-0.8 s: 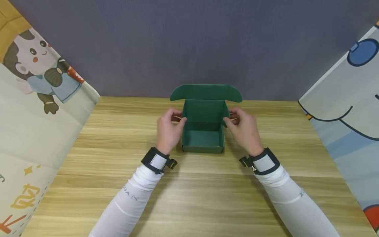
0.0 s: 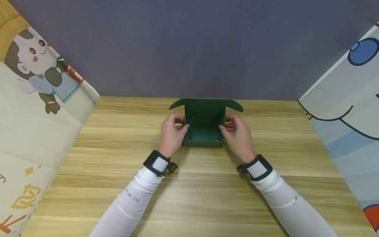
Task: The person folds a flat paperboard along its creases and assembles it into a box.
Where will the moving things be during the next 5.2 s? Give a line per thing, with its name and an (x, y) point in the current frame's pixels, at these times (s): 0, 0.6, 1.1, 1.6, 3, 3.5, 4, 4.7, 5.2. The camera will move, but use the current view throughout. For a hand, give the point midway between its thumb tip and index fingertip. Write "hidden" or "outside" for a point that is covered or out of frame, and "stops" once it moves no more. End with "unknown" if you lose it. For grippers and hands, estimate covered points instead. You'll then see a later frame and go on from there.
green paperboard box: (204, 125) (204, 128) (204, 129) (203, 130) (203, 134) (203, 135) (206, 128) (203, 135) (202, 130)
left hand: (187, 123) (188, 126) (179, 123) (177, 115) (187, 130) (186, 131) (189, 124) (186, 131) (184, 128)
right hand: (225, 122) (225, 125) (232, 126) (236, 120) (224, 131) (223, 132) (225, 123) (224, 133) (225, 129)

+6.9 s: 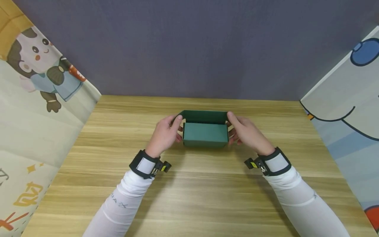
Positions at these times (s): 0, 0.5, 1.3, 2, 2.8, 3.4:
green paperboard box: (205, 131) (203, 136) (202, 135) (208, 124) (208, 124) (211, 114)
left hand: (183, 117) (182, 123) (183, 128) (190, 116) (190, 113) (195, 105)
right hand: (230, 120) (226, 126) (225, 130) (229, 114) (229, 113) (231, 103)

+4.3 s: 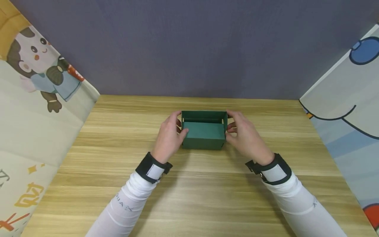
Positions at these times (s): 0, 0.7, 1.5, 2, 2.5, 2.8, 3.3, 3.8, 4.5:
green paperboard box: (204, 132) (204, 132) (204, 132) (208, 121) (208, 121) (211, 112) (213, 102) (214, 102) (213, 110)
left hand: (186, 120) (186, 121) (186, 120) (190, 111) (191, 111) (194, 103) (196, 95) (196, 90) (194, 95)
right hand: (229, 122) (229, 120) (228, 119) (232, 106) (232, 106) (233, 96) (232, 87) (232, 88) (233, 98)

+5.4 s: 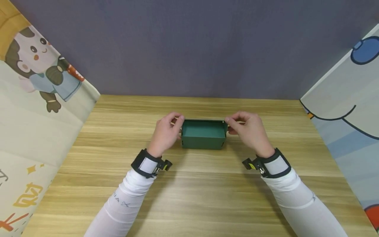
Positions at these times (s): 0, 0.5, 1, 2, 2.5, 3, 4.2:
green paperboard box: (204, 134) (204, 134) (204, 134) (207, 127) (209, 121) (209, 121) (203, 128)

